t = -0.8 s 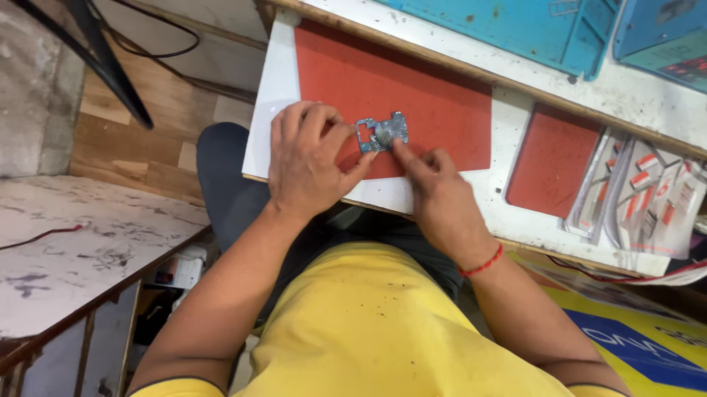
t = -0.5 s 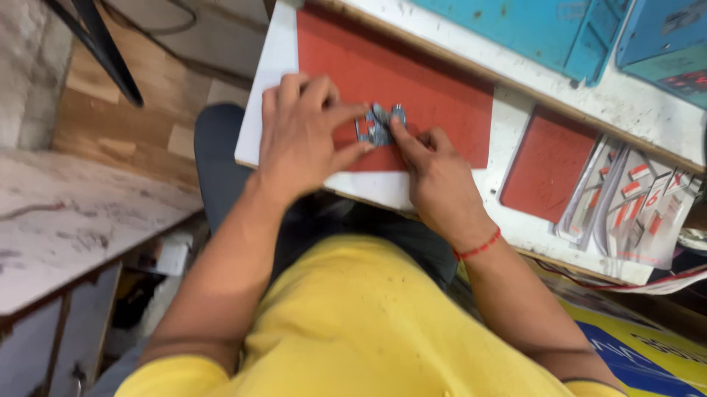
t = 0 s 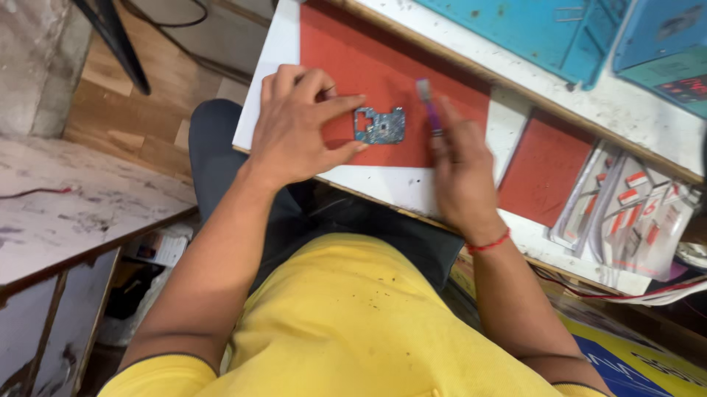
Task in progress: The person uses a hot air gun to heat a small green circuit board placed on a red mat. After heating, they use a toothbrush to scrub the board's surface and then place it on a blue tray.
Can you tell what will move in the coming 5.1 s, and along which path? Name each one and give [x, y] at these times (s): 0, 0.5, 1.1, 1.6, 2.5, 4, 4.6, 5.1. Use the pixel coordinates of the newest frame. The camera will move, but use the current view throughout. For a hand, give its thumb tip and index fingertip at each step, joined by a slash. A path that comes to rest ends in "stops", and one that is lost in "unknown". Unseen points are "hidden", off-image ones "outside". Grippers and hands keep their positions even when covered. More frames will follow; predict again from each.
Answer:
small green circuit board: [380, 126] [369, 107] [377, 111] [376, 115] [376, 116] [380, 115] [377, 113] [376, 120]
purple toothbrush: [432, 114] [386, 101] [380, 117] [378, 124] [384, 118] [390, 127] [391, 112] [379, 132]
left hand: [363, 150]/[363, 103] [368, 135]/[344, 100] [372, 140]/[348, 98] [368, 144]/[352, 93] [369, 145]/[352, 116] [369, 145]/[352, 115] [368, 144]/[350, 117] [363, 149]/[345, 122]
right hand: [436, 141]/[435, 98] [407, 148]/[388, 113] [416, 147]/[389, 113] [410, 150]/[378, 111] [420, 153]/[391, 110] [419, 165]/[398, 123] [417, 170]/[398, 124] [413, 172]/[389, 128]

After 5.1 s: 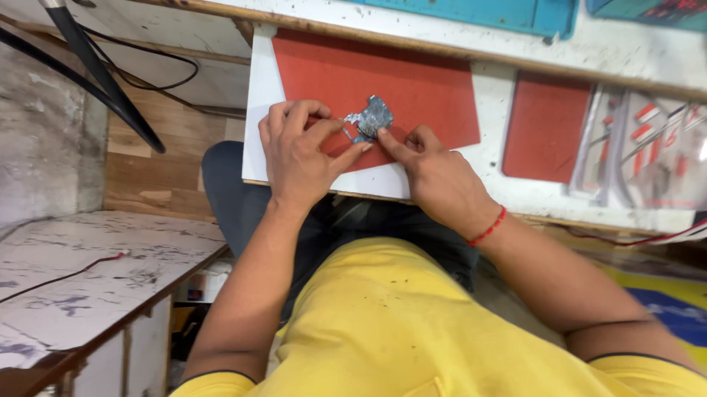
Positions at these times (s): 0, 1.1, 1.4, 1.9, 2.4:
small green circuit board: [369, 120] [365, 123] [370, 129] [382, 118] [385, 100]
purple toothbrush: [376, 130] [378, 123] [391, 124] [382, 128] [382, 115]
left hand: [364, 149]/[341, 128] [364, 146]/[337, 131] [368, 152]/[346, 130] [377, 147]/[355, 121] [378, 135]/[358, 111]
right hand: [415, 159]/[384, 124] [410, 147]/[379, 112] [425, 176]/[396, 131] [425, 166]/[395, 124] [421, 152]/[387, 111]

